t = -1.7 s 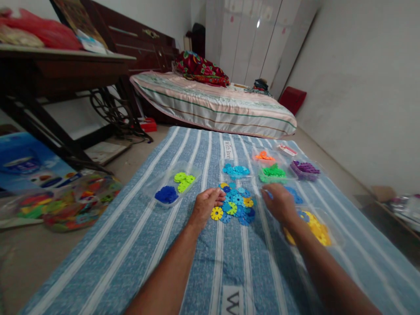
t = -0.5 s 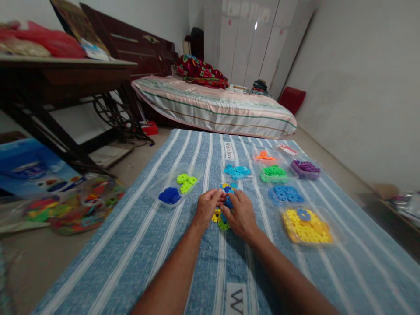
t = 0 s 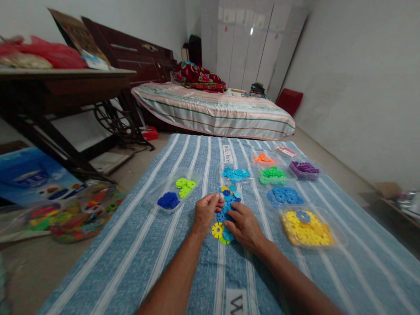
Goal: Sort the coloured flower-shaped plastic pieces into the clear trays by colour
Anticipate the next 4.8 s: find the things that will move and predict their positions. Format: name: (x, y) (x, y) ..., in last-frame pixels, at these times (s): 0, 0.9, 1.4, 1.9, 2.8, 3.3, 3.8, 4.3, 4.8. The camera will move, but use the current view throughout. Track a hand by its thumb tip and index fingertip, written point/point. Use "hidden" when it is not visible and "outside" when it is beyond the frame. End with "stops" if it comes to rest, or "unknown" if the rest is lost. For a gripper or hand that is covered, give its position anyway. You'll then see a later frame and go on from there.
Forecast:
left hand: (221, 193)/(223, 201) (228, 203)/(227, 203) (237, 209)/(235, 209) (237, 204)/(233, 204) (166, 192)/(167, 195) (224, 192)/(221, 194) (225, 192)/(222, 193) (170, 190)/(166, 193) (182, 191)/(181, 196)
right hand: (227, 221)/(226, 216) (253, 201)/(248, 206) (252, 200)/(248, 205) (252, 200)/(247, 206) stops

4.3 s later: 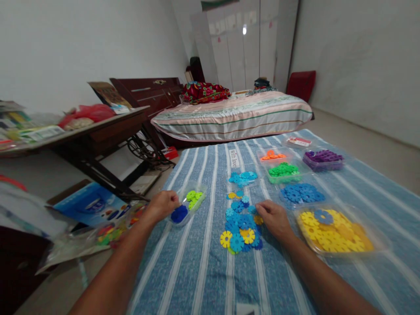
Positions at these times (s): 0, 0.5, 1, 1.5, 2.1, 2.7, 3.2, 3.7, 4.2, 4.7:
light blue flower piece: (236, 242) (236, 242) (236, 242) (236, 242) (236, 242) (237, 240) (234, 215) (236, 191) hidden hidden
left hand: (179, 204)/(176, 207) (189, 204)/(189, 208) (235, 227)/(242, 227) (233, 209)/(235, 214) (274, 191)/(275, 192) (235, 248)/(233, 245) (233, 210)/(229, 213) (234, 194)/(233, 196) (232, 240)/(230, 237) (236, 244)/(230, 243)

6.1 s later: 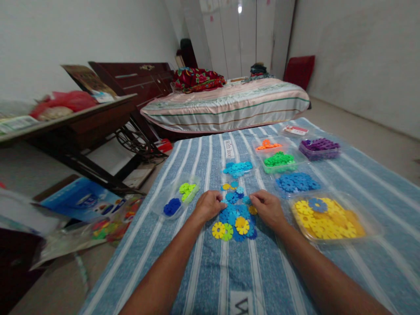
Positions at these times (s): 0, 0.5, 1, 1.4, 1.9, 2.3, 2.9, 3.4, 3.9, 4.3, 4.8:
light blue flower piece: hidden hidden hidden hidden hidden hidden (231, 215) (231, 215) (228, 181) (228, 164) hidden
left hand: (225, 207)/(222, 205) (224, 190)/(219, 191) (226, 193)/(225, 195) (230, 199)/(227, 198) (227, 198)/(221, 199) (228, 173)/(226, 175) (230, 224)/(232, 218) (231, 215)/(225, 215) (227, 177)/(222, 175) (227, 156)/(225, 154) (219, 198)/(219, 201)

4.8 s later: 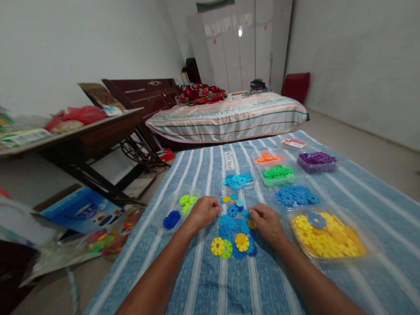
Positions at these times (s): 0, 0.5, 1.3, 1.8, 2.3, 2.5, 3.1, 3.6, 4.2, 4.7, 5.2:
left hand: (220, 211)/(220, 214) (231, 227)/(229, 225) (233, 178)/(229, 180) (217, 208)/(214, 212) (219, 221)/(218, 220) (220, 222)/(219, 220) (223, 225)/(221, 224) (228, 224)/(223, 224) (222, 215)/(217, 216) (230, 190)/(230, 192) (227, 226)/(225, 222)

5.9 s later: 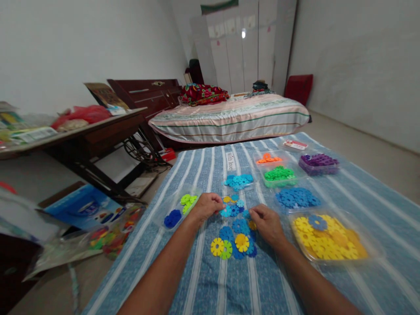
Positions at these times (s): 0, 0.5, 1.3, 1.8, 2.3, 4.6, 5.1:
light blue flower piece: (226, 211) (233, 185) hidden hidden hidden hidden hidden
left hand: (226, 207)/(223, 206) (229, 191)/(229, 193) (225, 208)/(222, 204) (224, 203)/(220, 200) (225, 202)/(223, 204) (319, 225)/(322, 230) (316, 216)/(321, 220)

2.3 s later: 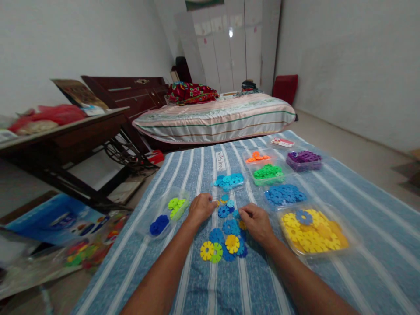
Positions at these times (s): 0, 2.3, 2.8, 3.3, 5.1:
left hand: (215, 204)/(213, 206) (307, 221)/(309, 226) (303, 213)/(307, 216) (260, 188)/(263, 190) (255, 223)/(257, 222)

